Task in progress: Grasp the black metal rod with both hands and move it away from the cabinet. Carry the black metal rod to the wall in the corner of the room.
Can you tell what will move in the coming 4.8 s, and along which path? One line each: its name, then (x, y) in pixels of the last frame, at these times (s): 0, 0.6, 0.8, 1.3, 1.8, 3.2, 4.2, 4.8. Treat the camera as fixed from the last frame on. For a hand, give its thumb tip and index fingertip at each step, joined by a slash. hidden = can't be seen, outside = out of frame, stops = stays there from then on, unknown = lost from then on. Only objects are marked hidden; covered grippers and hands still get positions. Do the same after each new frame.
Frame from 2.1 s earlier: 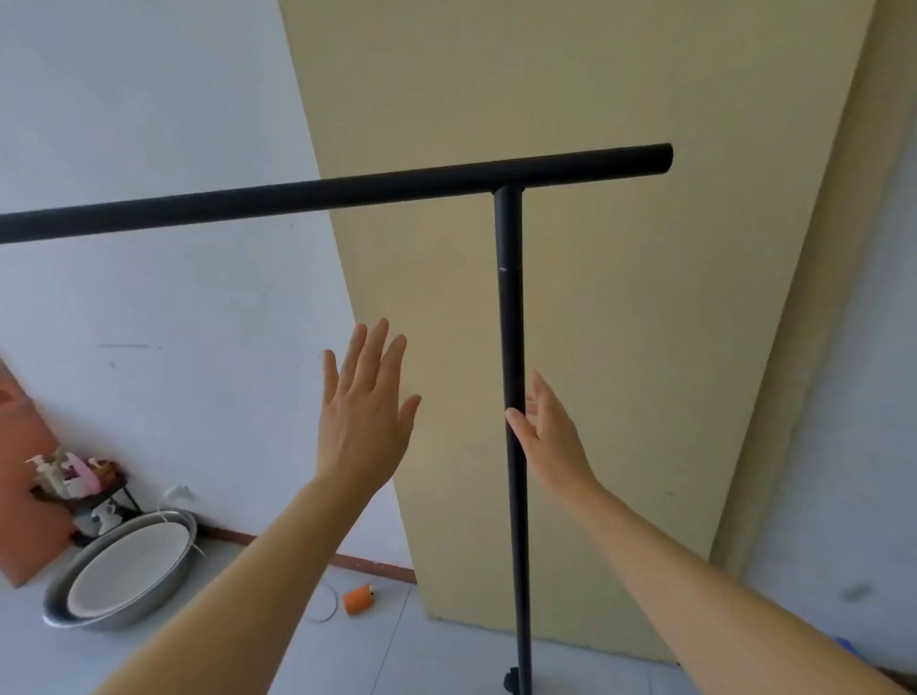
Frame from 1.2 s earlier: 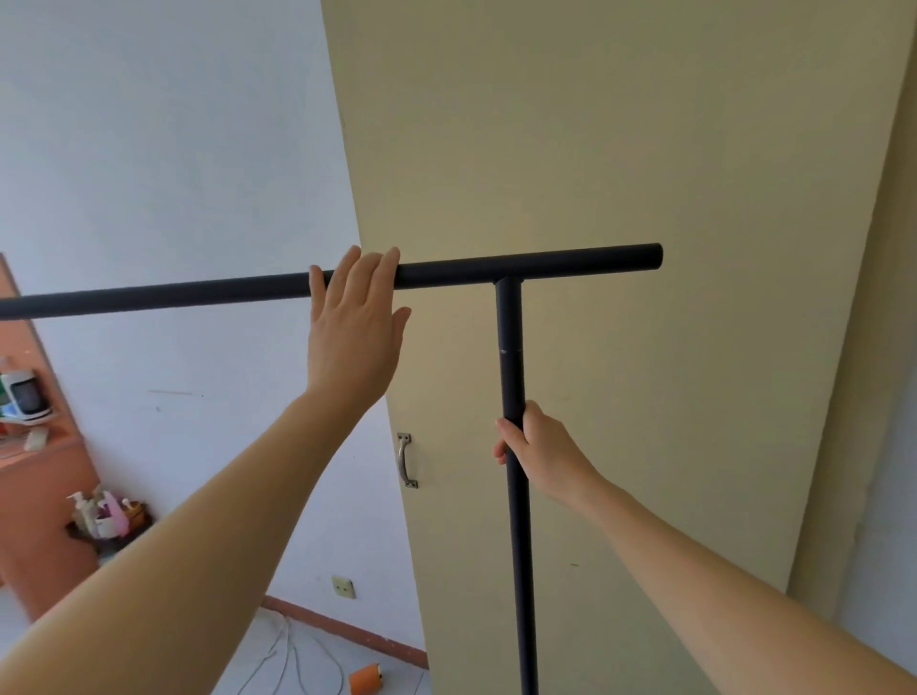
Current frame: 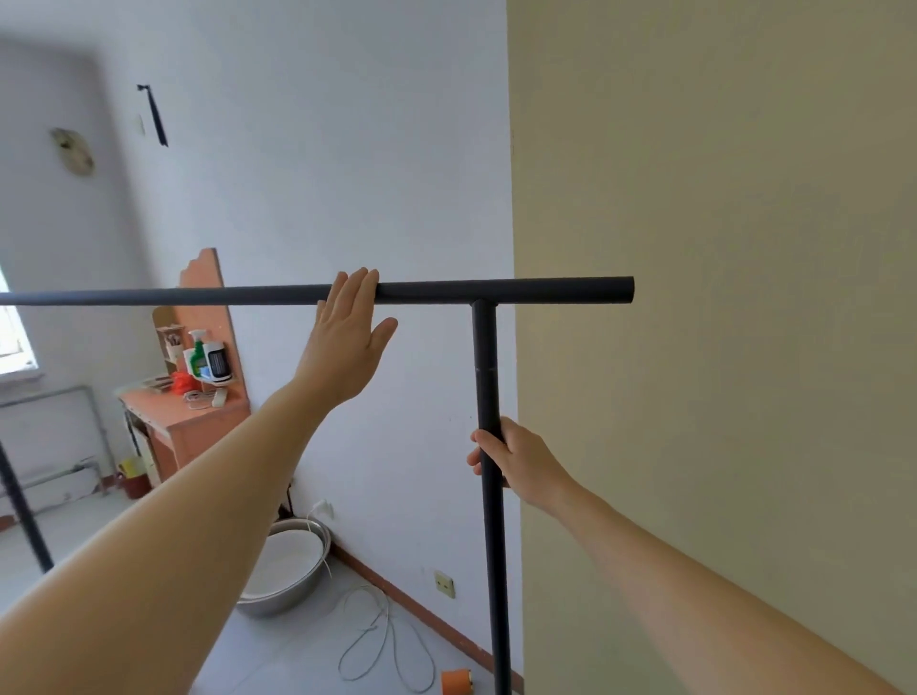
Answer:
black metal clothes rack: (272, 295) (193, 296) (174, 296) (127, 300) (36, 314) outside outside outside
left hand: (387, 316)/(370, 271) (315, 308)/(305, 278) (283, 298)/(278, 279) (89, 307)/(78, 291) outside outside outside outside
right hand: (478, 430)/(474, 439) (393, 421)/(395, 427) (360, 418)/(362, 423) (243, 448)/(236, 454) (100, 520)/(104, 522) outside outside outside

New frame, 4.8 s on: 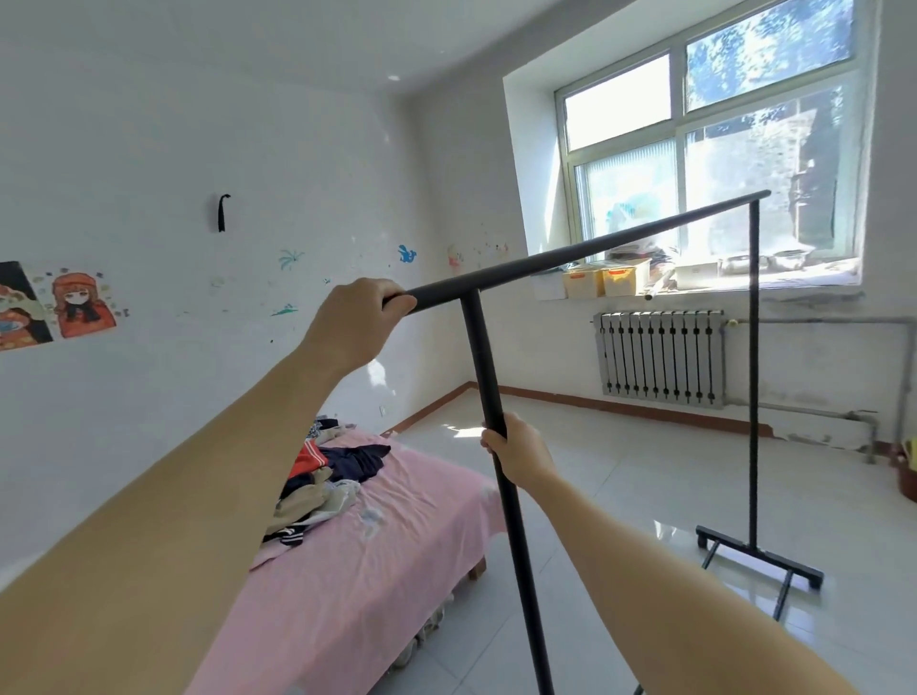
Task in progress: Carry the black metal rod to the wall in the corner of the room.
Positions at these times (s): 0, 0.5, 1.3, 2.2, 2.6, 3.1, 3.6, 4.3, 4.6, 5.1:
black metal clothes rack: (638, 234) (666, 224) (642, 222) (581, 230) (549, 236) (530, 239) (523, 239) (507, 241) (497, 243) (472, 248)
left hand: (407, 292)/(407, 305) (468, 271)/(461, 287) (519, 249)/(509, 259) (492, 252)/(487, 252) (472, 252)/(465, 254) (462, 252)/(455, 254) (461, 251)/(456, 254) (456, 250)/(451, 251) (446, 252)/(441, 253) (421, 257)/(416, 259)
right hand: (486, 429)/(487, 427) (520, 383)/(519, 382) (554, 329)/(554, 328) (521, 306)/(522, 305) (499, 301)/(501, 301) (482, 293)/(484, 292) (478, 287)/(480, 286) (471, 283)/(473, 282) (460, 283)/(463, 283) (435, 286)/(437, 285)

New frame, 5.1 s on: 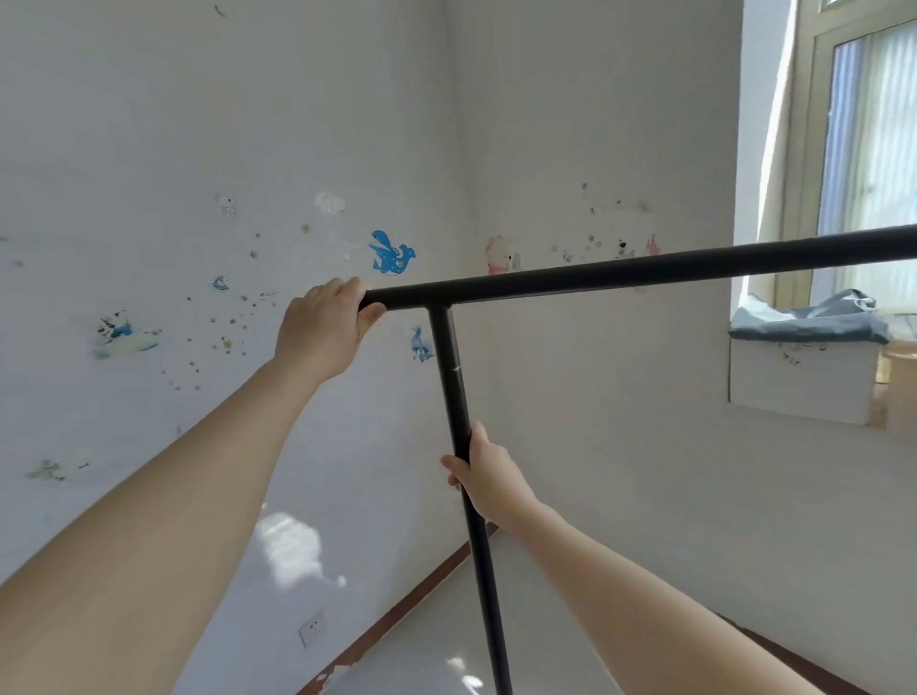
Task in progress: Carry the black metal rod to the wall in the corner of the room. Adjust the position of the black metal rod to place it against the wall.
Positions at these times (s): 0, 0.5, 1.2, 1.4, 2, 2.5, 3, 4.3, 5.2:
black metal clothes rack: (688, 265) (499, 276) (336, 294) (314, 296) (233, 311) (164, 322) (138, 327) (487, 248) (487, 248)
left hand: (376, 299)/(354, 307) (276, 307)/(264, 305) (167, 321)/(155, 313) (140, 324)/(125, 319) (15, 346)/outside outside outside (55, 428)/(59, 401) (379, 476)/(395, 449)
right hand: (444, 455)/(458, 443) (338, 424)/(352, 418) (219, 411)/(233, 410) (194, 416)/(208, 414) (82, 437)/(97, 435) outside/(6, 458) outside (200, 467)/(218, 475) (457, 529)/(465, 525)

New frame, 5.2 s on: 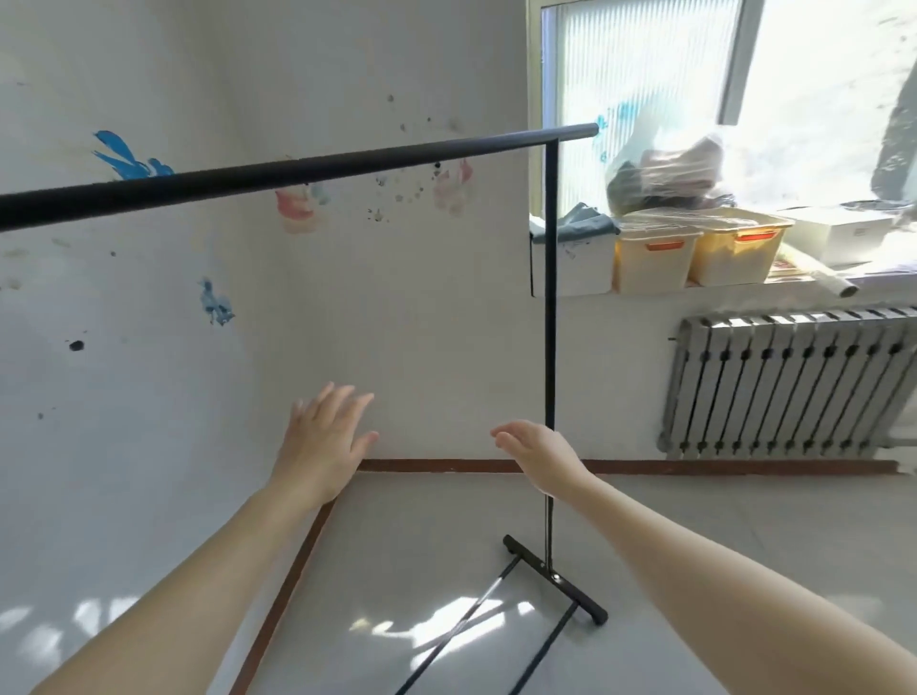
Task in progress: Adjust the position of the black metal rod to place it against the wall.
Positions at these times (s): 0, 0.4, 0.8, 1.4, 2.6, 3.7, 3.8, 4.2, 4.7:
black metal clothes rack: (244, 179) (244, 179) (244, 179) (244, 179) (271, 181) (228, 189) (222, 189) (177, 199) (125, 209)
left hand: (370, 427)/(367, 392) (487, 373)/(483, 340) (579, 317)/(565, 293) (564, 273)/(548, 261) (560, 175)/(539, 144) (466, 147)/(444, 140) (456, 147)/(434, 142) (415, 155)/(397, 152) (374, 154)/(358, 155)
right hand: (500, 433)/(490, 432) (620, 395)/(609, 393) (694, 334)/(676, 335) (647, 284)/(633, 288) (560, 230)/(541, 217) (499, 224)/(498, 221) (489, 225)/(487, 221) (450, 221)/(447, 218) (409, 221)/(406, 219)

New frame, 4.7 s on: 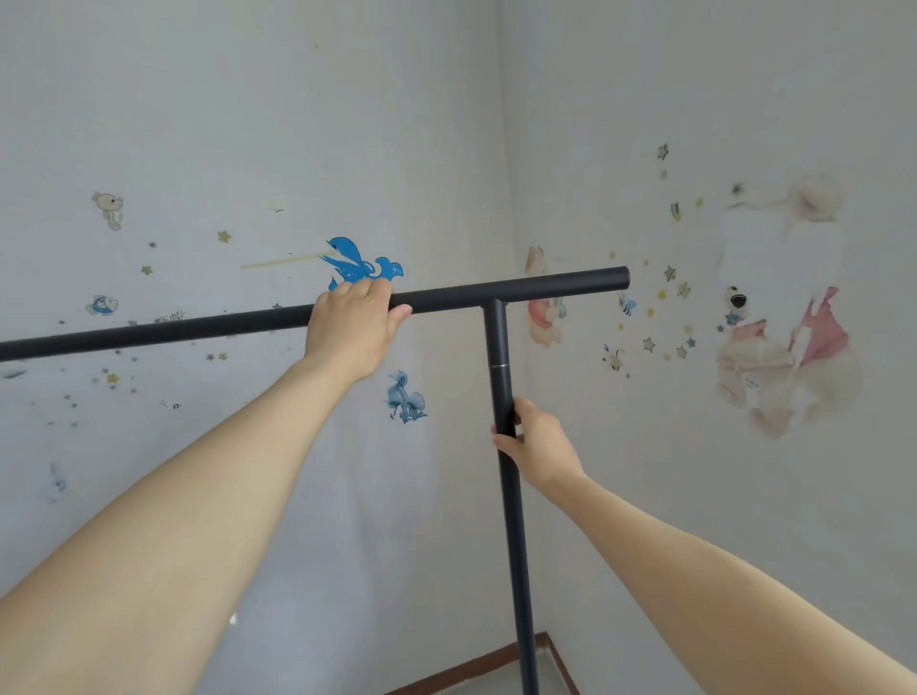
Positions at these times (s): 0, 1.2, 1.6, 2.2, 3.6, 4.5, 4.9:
black metal clothes rack: (215, 327) (219, 321) (262, 315) (236, 317) (209, 310) (21, 331) (21, 331)
left hand: (405, 302)/(380, 301) (428, 278)/(406, 281) (446, 273)/(427, 277) (436, 275)/(422, 277) (395, 297)/(390, 271) (57, 518)/(50, 478) outside
right hand: (497, 432)/(504, 422) (483, 359)/(483, 352) (494, 346)/(494, 340) (485, 344)/(486, 338) (502, 349)/(506, 337) (266, 519)/(258, 489) (78, 590)/(62, 563)

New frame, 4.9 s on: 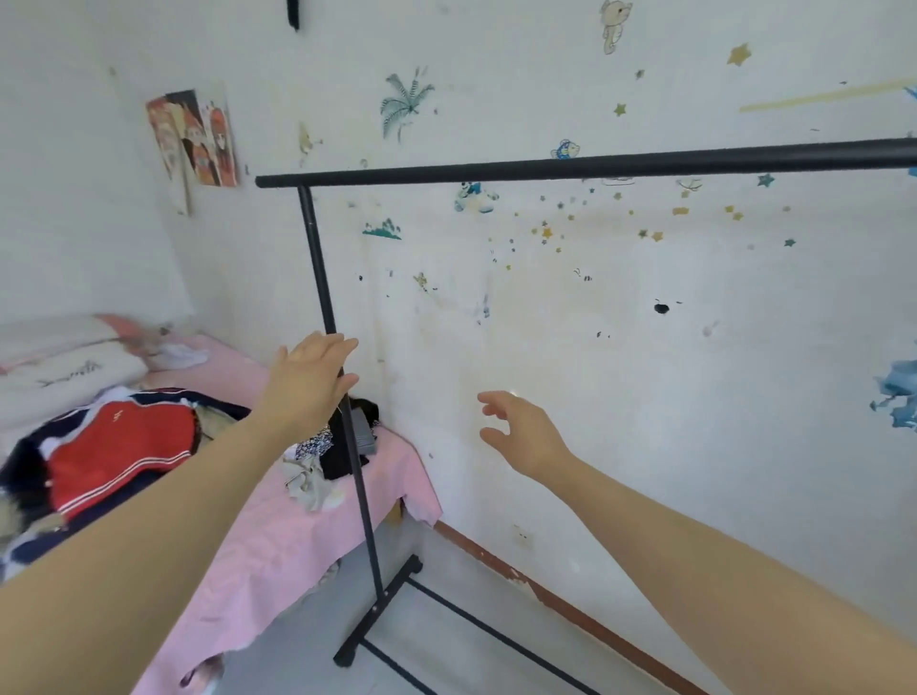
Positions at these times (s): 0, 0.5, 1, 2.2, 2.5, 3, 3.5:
black metal clothes rack: (545, 169) (545, 169) (545, 169) (439, 177) (458, 176) (474, 175) (477, 174)
left hand: (349, 372)/(352, 338) (306, 326)/(308, 312) (294, 270)/(298, 258) (350, 239)/(356, 228) (369, 235)/(375, 223) stops
right hand: (486, 429)/(482, 396) (423, 345)/(421, 335) (362, 325)/(368, 316) (366, 318)/(362, 310) (383, 311)/(378, 304) (390, 307)/(386, 301) (382, 308)/(380, 299)

